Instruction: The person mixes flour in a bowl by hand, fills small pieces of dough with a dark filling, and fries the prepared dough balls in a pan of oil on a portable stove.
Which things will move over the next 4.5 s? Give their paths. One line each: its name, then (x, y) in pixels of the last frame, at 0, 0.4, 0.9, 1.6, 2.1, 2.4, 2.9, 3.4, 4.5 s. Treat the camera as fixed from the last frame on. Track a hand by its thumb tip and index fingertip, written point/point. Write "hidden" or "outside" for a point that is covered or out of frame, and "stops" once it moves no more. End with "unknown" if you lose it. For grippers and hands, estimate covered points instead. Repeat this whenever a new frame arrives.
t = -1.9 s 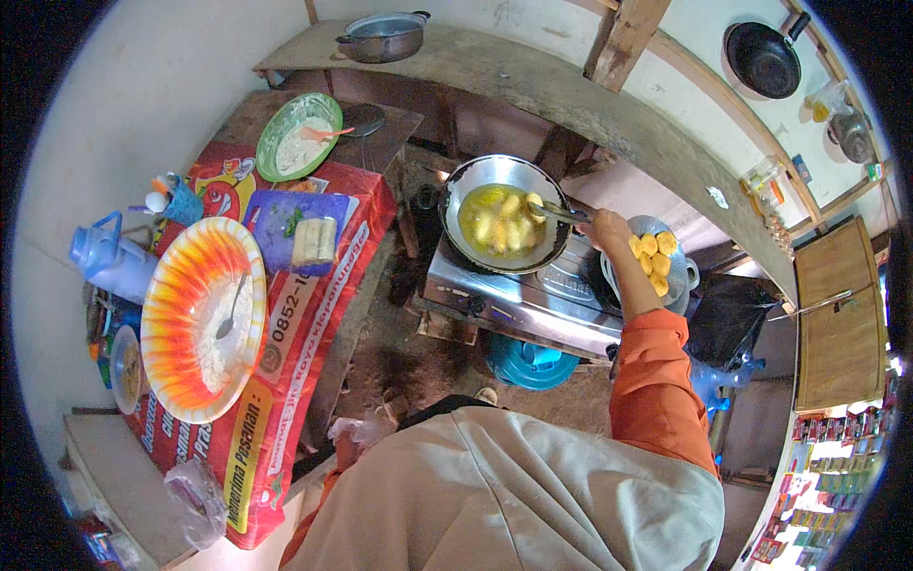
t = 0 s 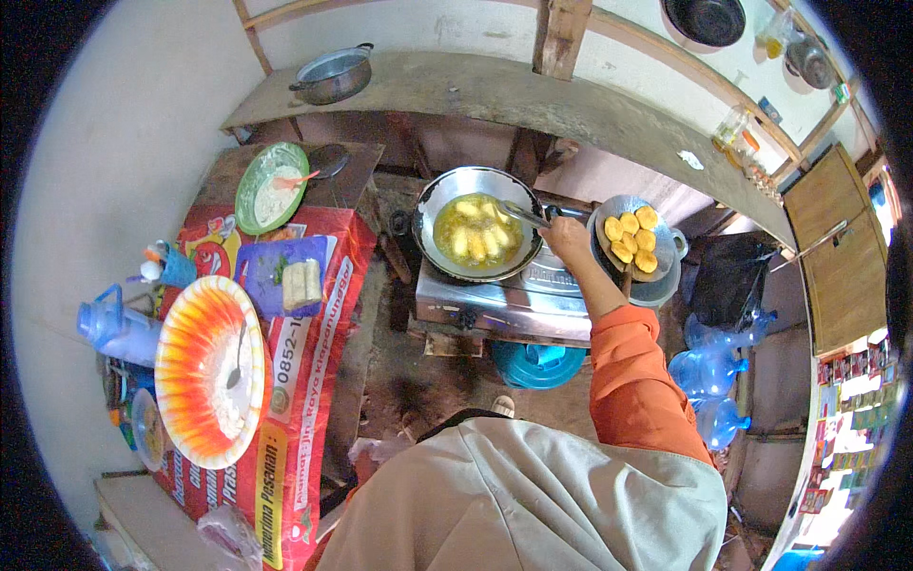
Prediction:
metal tongs: (525, 216) (527, 207) (540, 232) (660, 263) (665, 275) (658, 267) (629, 334) (629, 334) hidden
clear empty plastic bag: (379, 451) hidden hidden hidden (414, 399) (396, 381) (256, 478) (245, 472) (240, 484)
left hand: (373, 452)/(370, 448) (376, 425)/(374, 418) (425, 371)/(424, 363) (415, 381)/(414, 371) (429, 387)/(434, 368) (378, 422)/(378, 398) (234, 513)/(235, 495) (248, 499)/(251, 496) (263, 484)/(250, 477)
right hand: (540, 230)/(556, 232) (553, 230)/(554, 231) (540, 258)/(546, 256) (650, 296)/(657, 302) (666, 304)/(678, 301) (662, 270)/(674, 257) (433, 344)/(428, 327) (293, 459)/(283, 462) (412, 414)/(412, 413)

